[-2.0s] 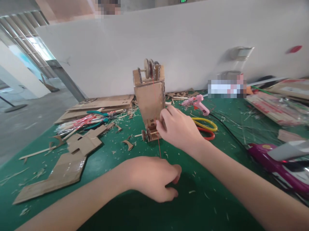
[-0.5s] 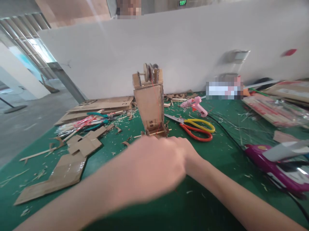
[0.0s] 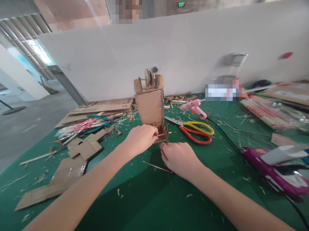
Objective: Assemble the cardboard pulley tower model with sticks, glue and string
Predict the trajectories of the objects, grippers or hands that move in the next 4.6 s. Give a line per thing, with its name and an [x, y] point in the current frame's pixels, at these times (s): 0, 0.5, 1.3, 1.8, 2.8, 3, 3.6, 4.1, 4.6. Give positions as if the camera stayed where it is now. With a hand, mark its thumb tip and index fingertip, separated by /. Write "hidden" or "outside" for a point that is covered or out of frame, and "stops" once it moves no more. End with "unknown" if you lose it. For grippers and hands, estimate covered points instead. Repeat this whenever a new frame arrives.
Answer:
thin red string: hidden [160, 145] [160, 146] [158, 127] [156, 132] [156, 132] [154, 131] stops
left hand: [156, 137]/[155, 138] [156, 136]/[156, 137] [156, 136]/[157, 136] [155, 137]/[155, 140] [155, 139]/[160, 132] [154, 139]/[160, 130] [155, 139]/[159, 131] [157, 138]/[158, 136] [155, 138]/[157, 136]
right hand: [165, 150]/[165, 152] [165, 151]/[166, 153] [167, 152]/[168, 156] [171, 139]/[170, 134] [161, 138]/[160, 131] [159, 139]/[159, 136] stops

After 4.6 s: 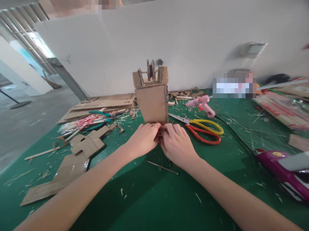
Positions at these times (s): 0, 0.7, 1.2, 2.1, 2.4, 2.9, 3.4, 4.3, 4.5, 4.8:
thin red string: [158, 128] [159, 128] [160, 130] [158, 130] [157, 145] [158, 143] [158, 128] stops
left hand: [159, 137]/[161, 134] [158, 136]/[163, 133] [159, 137]/[164, 131] [161, 139]/[160, 138] [158, 138]/[156, 139] [158, 137]/[159, 139] [159, 137]/[160, 140] [160, 137]/[167, 137] [160, 136]/[165, 135] [160, 136]/[165, 135]
right hand: [163, 137]/[163, 134] [163, 139]/[162, 136] [164, 137]/[164, 136] [160, 165]/[161, 163] [157, 176]/[160, 177] [156, 182]/[162, 182] [161, 151]/[161, 147] [158, 155]/[161, 147] [157, 155]/[162, 147] [161, 151]/[165, 151]

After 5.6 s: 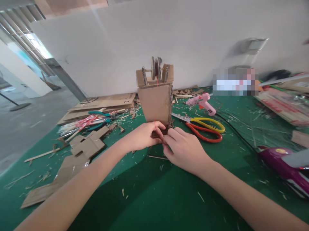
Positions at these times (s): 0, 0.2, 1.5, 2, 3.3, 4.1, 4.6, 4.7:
thin red string: [159, 131] [161, 135] [162, 145] [160, 146] [161, 138] [163, 135] [165, 132] [165, 131]
left hand: [163, 142]/[167, 131] [162, 140]/[168, 131] [162, 137]/[162, 140] [163, 137]/[161, 141] [165, 140]/[170, 128] [163, 139]/[168, 134] [162, 137]/[168, 131] [162, 137]/[167, 133]
right hand: [167, 143]/[167, 143] [170, 151]/[170, 150] [170, 176]/[174, 179] [163, 155]/[169, 156] [169, 135]/[170, 135] [171, 143]/[171, 139] [175, 152]/[177, 155] [176, 152]/[180, 157]

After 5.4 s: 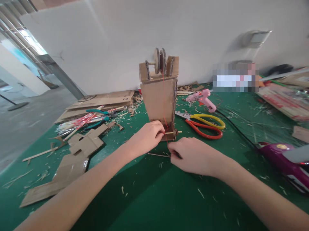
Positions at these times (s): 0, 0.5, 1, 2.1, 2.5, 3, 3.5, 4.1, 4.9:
left hand: [162, 133]/[165, 136] [166, 136]/[167, 136] [165, 135]/[164, 136] [164, 135]/[163, 137] [165, 135]/[166, 136] [164, 135]/[167, 136] [163, 135]/[170, 132] [163, 134]/[170, 134] [166, 135]/[169, 137]
right hand: [177, 154]/[180, 159] [170, 154]/[170, 157] [179, 150]/[182, 154] [174, 155]/[177, 158] [173, 156]/[175, 157] [170, 149]/[172, 147] [169, 150]/[170, 144] [168, 149]/[171, 142] [164, 149]/[170, 142]

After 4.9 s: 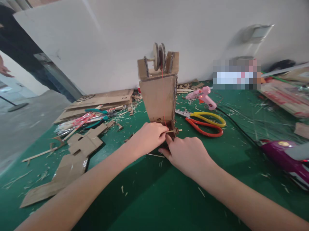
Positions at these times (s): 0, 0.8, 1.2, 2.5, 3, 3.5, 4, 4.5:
thin red string: [165, 124] [164, 124] [163, 128] [163, 126] [161, 123] [163, 130] stops
left hand: [165, 133]/[169, 136] [165, 132]/[171, 129] [163, 132]/[173, 119] [164, 134]/[169, 110] [165, 134]/[167, 113] [168, 135]/[169, 123] [168, 134]/[168, 128] [167, 135]/[168, 132]
right hand: [164, 148]/[170, 141] [189, 128]/[182, 114] [187, 129]/[168, 112] [173, 134]/[173, 134] [173, 133]/[172, 135] [174, 145]/[173, 142] [175, 142]/[171, 143] [178, 149]/[170, 153]

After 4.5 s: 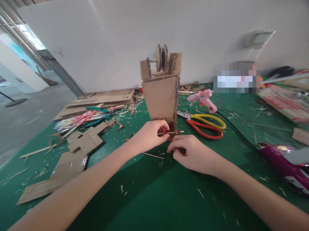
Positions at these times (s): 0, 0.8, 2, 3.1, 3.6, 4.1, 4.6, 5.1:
thin red string: [163, 130] [163, 134] [164, 131] [166, 123] [165, 123] [165, 122] [165, 125] [167, 125]
right hand: [178, 150]/[170, 153] [176, 143]/[170, 141] [176, 143]/[168, 137] [182, 132]/[179, 130] [186, 129]/[182, 132] [185, 130]/[182, 133] stops

